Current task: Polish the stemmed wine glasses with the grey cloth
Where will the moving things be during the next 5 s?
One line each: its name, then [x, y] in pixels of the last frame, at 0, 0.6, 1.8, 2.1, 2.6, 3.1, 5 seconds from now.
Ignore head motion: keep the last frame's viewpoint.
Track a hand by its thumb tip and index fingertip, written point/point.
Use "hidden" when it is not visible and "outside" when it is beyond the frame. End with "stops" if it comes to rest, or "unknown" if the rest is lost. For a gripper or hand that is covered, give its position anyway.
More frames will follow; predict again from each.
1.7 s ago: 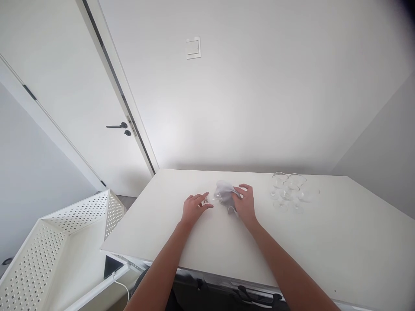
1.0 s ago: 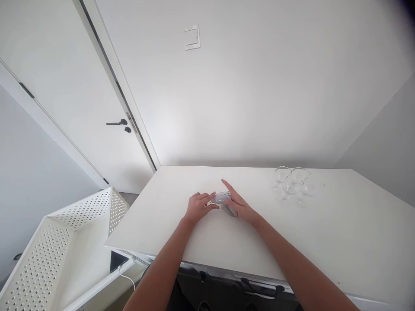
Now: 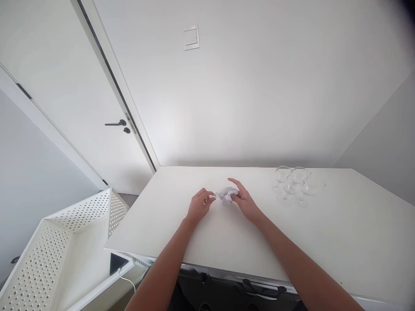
grey cloth: [228, 194] [226, 198] [227, 196] [230, 193] [236, 187] [227, 191] hidden
left hand: [213, 197]/[215, 196] [207, 191]/[203, 197] [205, 191]/[203, 197] [216, 200]/[217, 200] [214, 196]/[216, 199] [216, 200]/[218, 203] [211, 194]/[214, 191]
right hand: [230, 194]/[229, 180] [228, 197]/[225, 184] [226, 196]/[225, 183] [230, 196]/[230, 182] [240, 185]/[238, 179] [232, 189]/[226, 186] unknown

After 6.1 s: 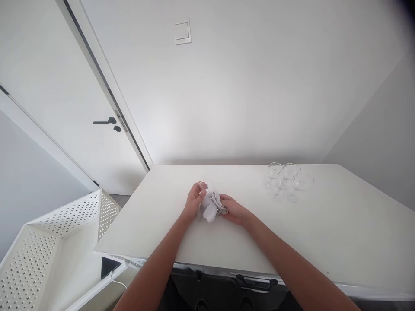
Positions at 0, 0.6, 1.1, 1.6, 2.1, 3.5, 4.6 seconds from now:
grey cloth: [213, 206] [212, 205] [212, 210] [210, 208] [233, 183] [224, 197] hidden
stemmed wine glass: [207, 192] [204, 189] [204, 189] [201, 188] [199, 184] [207, 192] [214, 185]
left hand: [206, 189]/[207, 186] [207, 192]/[204, 181] [205, 192]/[203, 181] [205, 192]/[202, 181] [199, 188]/[192, 176] [211, 201]/[206, 183] [206, 190]/[202, 176]
right hand: [214, 201]/[211, 203] [212, 200]/[215, 203] [212, 200]/[214, 205] [212, 201]/[215, 204] [235, 181]/[231, 181] [222, 191]/[224, 184] [223, 209]/[213, 198]

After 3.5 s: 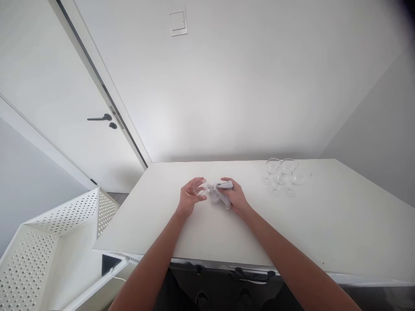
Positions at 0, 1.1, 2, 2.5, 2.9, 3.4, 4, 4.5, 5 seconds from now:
grey cloth: [222, 194] hidden [248, 191] [226, 198] [209, 202] [213, 201] [213, 201] [214, 201] [220, 191]
stemmed wine glass: [204, 188] [212, 181] [262, 173] stops
left hand: [209, 197]/[204, 180] [204, 186]/[200, 173] [195, 181]/[202, 185] [197, 181]/[196, 195] [207, 186]/[198, 197] [210, 189]/[201, 201] [210, 189]/[201, 201] [208, 188]/[202, 200] [261, 199]/[262, 196]
right hand: [220, 187]/[222, 180] [221, 205]/[211, 195] [247, 195]/[252, 185] [230, 199]/[229, 199] [213, 207]/[211, 208] [214, 206]/[214, 206] [214, 206]/[215, 207] [216, 204]/[217, 204] [221, 193]/[222, 195]

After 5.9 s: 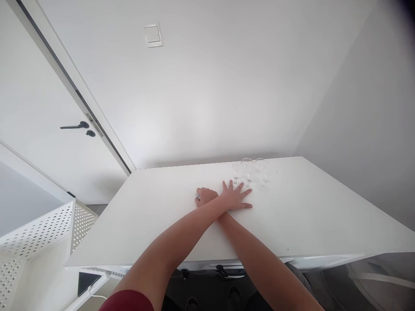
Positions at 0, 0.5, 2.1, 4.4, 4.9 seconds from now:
grey cloth: [198, 199] hidden [188, 213] hidden [188, 243]
stemmed wine glass: [237, 172] [207, 173] [153, 184] stops
stemmed wine glass: [247, 174] [219, 173] [163, 180] stops
stemmed wine glass: [246, 166] [246, 166] [246, 166] [212, 173] [185, 182]
stemmed wine glass: [267, 175] [267, 175] [267, 175] [224, 176] [198, 183]
left hand: [254, 207]/[251, 190] [222, 204]/[222, 188] [244, 203]/[247, 197] [229, 201]/[223, 187] [204, 207]/[199, 196]

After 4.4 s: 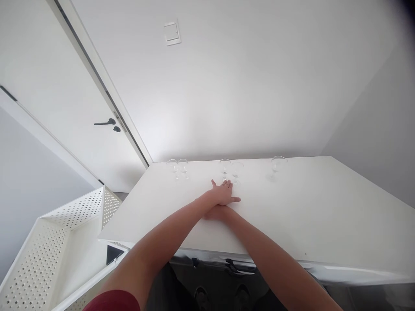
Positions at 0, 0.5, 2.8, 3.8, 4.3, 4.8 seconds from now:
grey cloth: hidden [199, 232] [217, 223] [217, 220] [219, 181] [226, 191]
stemmed wine glass: [225, 168] [198, 175] [183, 167] stops
stemmed wine glass: [237, 172] [210, 177] [179, 176] stops
stemmed wine glass: [278, 165] [278, 165] [234, 169] [195, 171] stops
left hand: [242, 198]/[236, 184] [216, 200]/[211, 190] [243, 196]/[239, 180] [206, 189]/[199, 180] [212, 175]/[222, 175] [218, 178]/[220, 181]
right hand: [204, 198]/[209, 192] [201, 240]/[197, 240] [208, 231]/[206, 233] [215, 226]/[213, 227] [227, 173]/[224, 174] [236, 178]/[241, 187]

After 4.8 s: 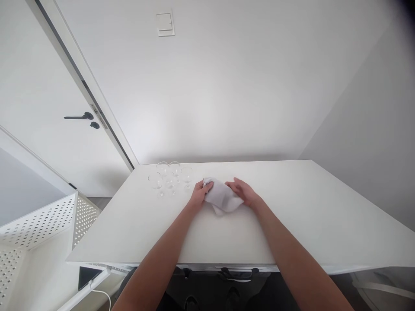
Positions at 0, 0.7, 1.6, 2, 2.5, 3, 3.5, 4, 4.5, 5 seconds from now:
grey cloth: [222, 196] [226, 197] [230, 184] [229, 182] [228, 182] [225, 180] [225, 180] [227, 183] stops
stemmed wine glass: [187, 175] [187, 175] [187, 176] [195, 174] [221, 183] stops
left hand: [214, 183]/[215, 185] [217, 186]/[218, 182] [192, 185]/[185, 183] [199, 179]/[195, 177] [216, 189]/[215, 177] [219, 191]/[216, 181] [218, 191]/[217, 180] [218, 190]/[217, 180] [220, 191]/[218, 181] [220, 189]/[216, 184]
right hand: [232, 183]/[237, 191] [229, 186]/[224, 183] [236, 175]/[233, 172] [235, 173]/[232, 171] [232, 177]/[231, 177] [226, 184]/[226, 170] [225, 182]/[224, 171] [232, 176]/[227, 170] stops

